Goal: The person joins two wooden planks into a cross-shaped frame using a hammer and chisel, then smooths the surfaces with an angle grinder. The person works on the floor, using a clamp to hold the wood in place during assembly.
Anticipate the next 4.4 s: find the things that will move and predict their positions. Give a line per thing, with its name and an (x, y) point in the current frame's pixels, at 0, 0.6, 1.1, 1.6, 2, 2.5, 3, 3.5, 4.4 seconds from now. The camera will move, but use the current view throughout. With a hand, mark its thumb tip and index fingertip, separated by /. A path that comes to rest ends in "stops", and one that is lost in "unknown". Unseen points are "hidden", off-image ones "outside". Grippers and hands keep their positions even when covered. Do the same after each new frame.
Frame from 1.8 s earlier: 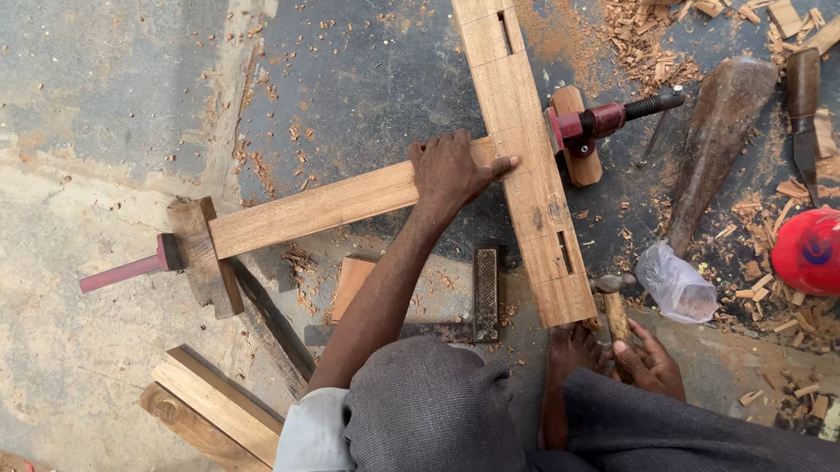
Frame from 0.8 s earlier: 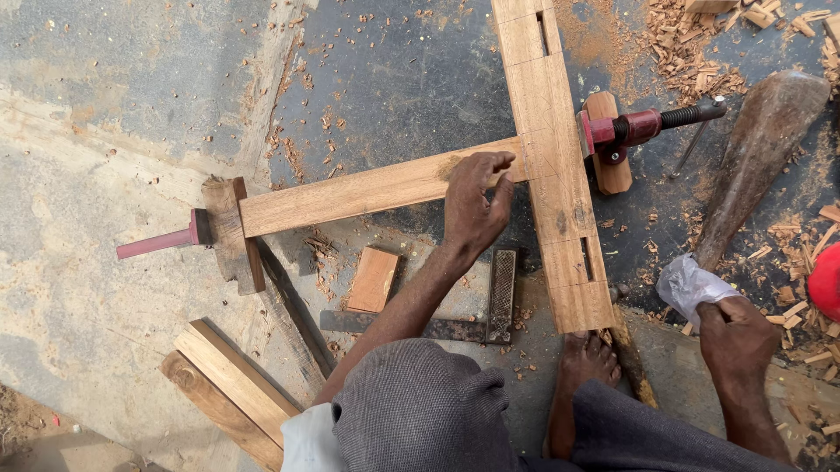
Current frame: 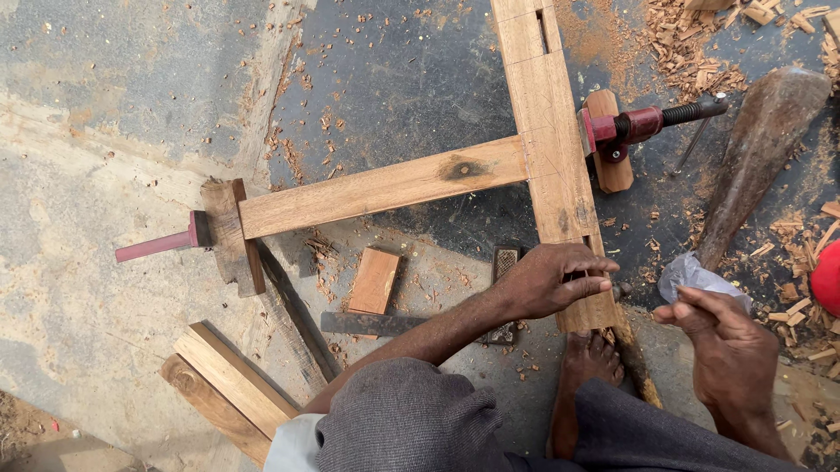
wooden-handled hammer: (633, 357) (633, 357) (633, 357) (626, 342) (684, 327) (605, 160) (594, 165) (607, 160) (589, 170)
small nail: hidden (621, 276) (608, 271) (533, 134) (534, 147) (536, 143) hidden hidden hidden
left hand: (609, 288)/(616, 270) (608, 274)/(614, 274) (599, 270)/(604, 269) (530, 139)/(527, 134) (533, 151)/(530, 146) (532, 149)/(532, 147) (529, 150)/(532, 145) (524, 199)/(486, 156) (519, 195)/(482, 161)
right hand: (685, 313)/(681, 299) (632, 283)/(628, 267) (617, 284)/(616, 258) (623, 367)/(639, 346) (681, 372)/(699, 349) (612, 220)/(625, 172) (611, 212)/(621, 165) (620, 199)/(646, 154) (598, 213)/(613, 166)

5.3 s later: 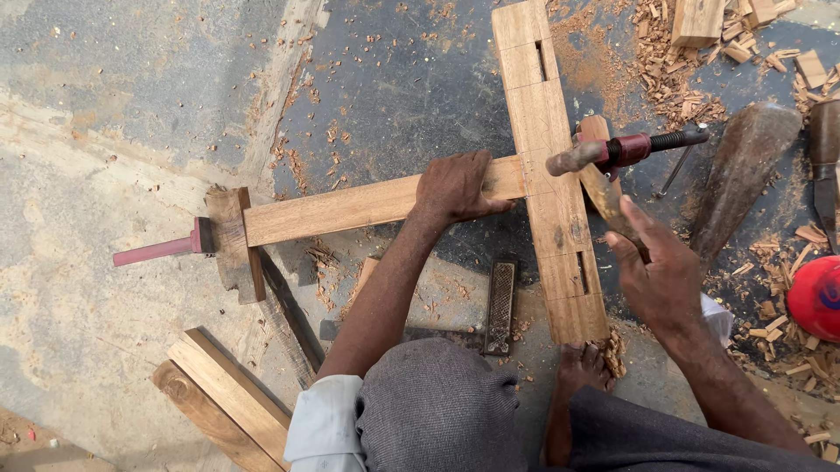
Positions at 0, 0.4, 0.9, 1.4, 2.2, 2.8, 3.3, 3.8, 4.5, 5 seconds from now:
wooden-handled hammer: (602, 197) (613, 323) (627, 365) (627, 365) (627, 365) (627, 365) (627, 365) (608, 352) (609, 188) (584, 168)
left hand: (514, 210)/(479, 175) (495, 214)/(476, 169) (488, 212)/(473, 174) (506, 219)/(475, 179) (506, 218)/(480, 179) (508, 221)/(481, 183) (501, 212)/(478, 176) (507, 206)/(481, 164) stops
right hand: (607, 243)/(623, 202) (623, 349)/(628, 334) (699, 101)/(688, 115) (741, 82)/(744, 104) (684, 197)/(686, 194) (740, 141)/(719, 168) (679, 130)/(677, 120) (600, 367)/(623, 355) (621, 261)/(637, 214) (598, 232)/(609, 186)

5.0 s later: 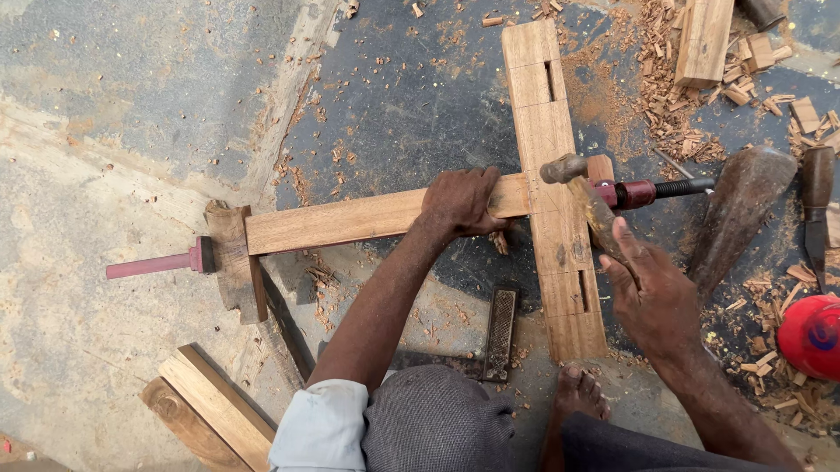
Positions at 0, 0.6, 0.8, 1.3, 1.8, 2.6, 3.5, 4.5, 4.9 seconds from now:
T-shaped wooden frame: (512, 195) (510, 193) (508, 192) (515, 230) (516, 230) (519, 223) (517, 225) (511, 227) (505, 229)
wooden-handled hammer: (597, 216) (575, 225) (635, 230) (665, 274) (637, 280) (584, 241) (580, 239) (680, 335) (623, 375)
left hand: (512, 228)/(486, 189) (510, 227)/(486, 185) (510, 225)/(485, 184) (502, 255)/(490, 210) (499, 262)/(494, 200) (489, 242)/(498, 201) (488, 245)/(500, 204) (489, 243)/(531, 206) (497, 243)/(528, 236)
right hand: (599, 264)/(611, 220) (591, 267)/(597, 223) (631, 274)/(654, 229) (654, 320)/(682, 277) (638, 323)/(662, 280) (592, 278)/(601, 235) (587, 287)/(593, 247) (672, 380)/(698, 351) (648, 398)/(652, 377)

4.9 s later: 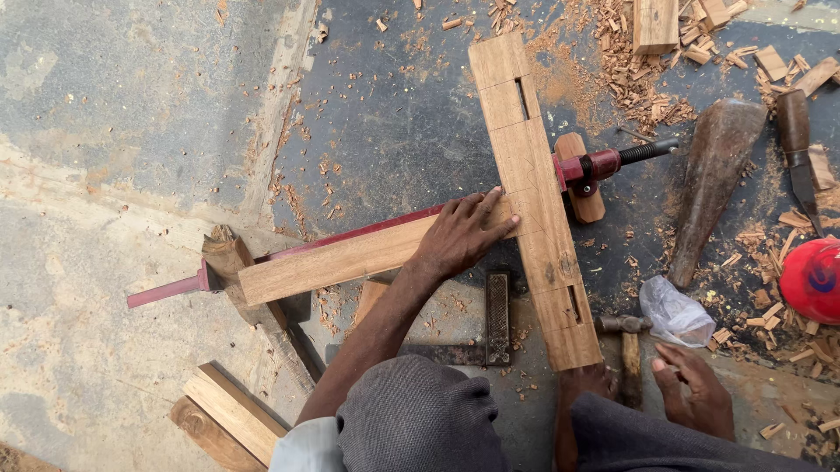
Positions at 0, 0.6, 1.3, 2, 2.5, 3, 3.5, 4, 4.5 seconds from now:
T-shaped wooden frame: (496, 218) (376, 242) (136, 405) (338, 155) (516, 161) (514, 148) (530, 147) (523, 123) (505, 154)
red bar clamp: (579, 169) (579, 169) (375, 253) (246, 322) (239, 296) (234, 293) (230, 314) (223, 311) (223, 311)
left hand: (490, 233)/(518, 221) (381, 271)/(370, 244) (180, 417)/(124, 417) (337, 194)/(334, 160) (501, 167)/(517, 158) (406, 293)/(371, 298) (375, 309)/(366, 305) (406, 156)/(389, 139) (389, 191)/(397, 155)
right hand: (665, 370)/(668, 348) (647, 198)/(688, 138) (531, 244)/(545, 220) (358, 367)/(374, 351) (464, 290)/(472, 263) (528, 242)/(569, 205) (547, 231)/(609, 181) (582, 165)/(609, 138) (559, 216)/(572, 187)

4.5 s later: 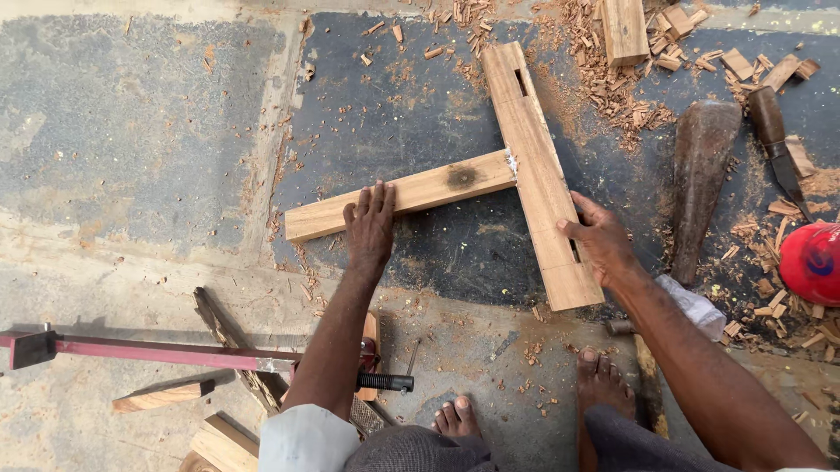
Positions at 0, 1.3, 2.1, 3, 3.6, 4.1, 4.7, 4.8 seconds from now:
T-shaped wooden frame: (496, 170) (506, 176) (472, 182) (499, 179) stops
left hand: (385, 217)/(390, 182) (415, 222)/(406, 194) (382, 224)/(375, 200) (409, 224)/(399, 197) stops
right hand: (556, 226)/(565, 196) (550, 178)/(542, 175) outside (502, 198)/(517, 163) (551, 193)/(526, 170) (533, 181)/(526, 174) (532, 236)/(518, 227) (537, 240)/(549, 211)

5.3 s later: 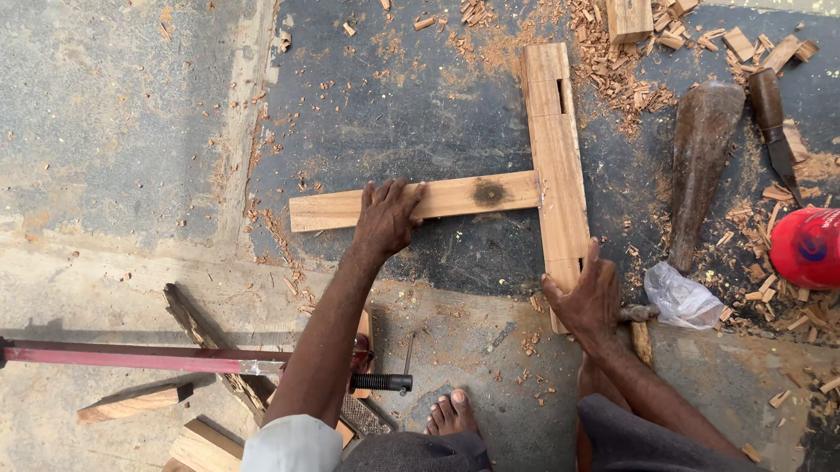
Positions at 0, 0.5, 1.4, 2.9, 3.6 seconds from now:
T-shaped wooden frame: (521, 190) (424, 191) (493, 149) (492, 183) (492, 178)
wooden-handled hammer: (640, 341) (640, 341) hidden (535, 163) (540, 146)
left hand: (422, 226)/(424, 186) (329, 239)/(329, 193) (396, 185)/(403, 137) (453, 135)/(433, 122) (449, 128)/(426, 117)
right hand: (546, 284)/(594, 242) (458, 265)/(479, 217) (512, 228)/(537, 186) (550, 215)/(546, 184) (554, 197)/(552, 164)

